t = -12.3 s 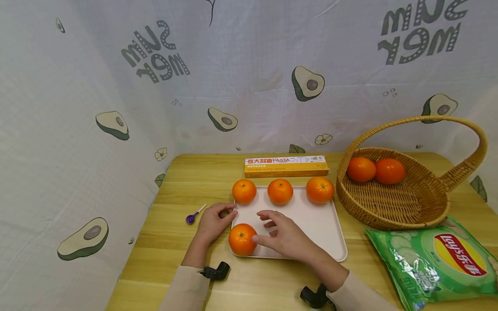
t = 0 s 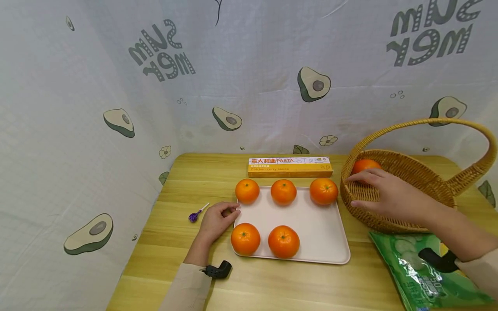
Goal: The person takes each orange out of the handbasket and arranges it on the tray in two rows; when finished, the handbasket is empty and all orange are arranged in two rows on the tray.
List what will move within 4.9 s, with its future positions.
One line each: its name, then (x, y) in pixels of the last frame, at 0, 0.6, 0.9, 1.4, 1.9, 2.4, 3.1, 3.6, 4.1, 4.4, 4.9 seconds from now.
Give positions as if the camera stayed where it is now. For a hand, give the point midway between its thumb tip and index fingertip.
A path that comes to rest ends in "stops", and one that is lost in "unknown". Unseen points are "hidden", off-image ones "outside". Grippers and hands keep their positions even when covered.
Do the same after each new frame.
orange: (366, 168) (366, 168) (366, 168) (366, 170) (366, 170) (366, 170) (369, 169) (372, 174) (375, 179) (375, 183) (376, 188)
right hand: (360, 194) (380, 176) (381, 171) (375, 172) (373, 170) (373, 171) (376, 170) (381, 173) (380, 179) (377, 182) (376, 189)

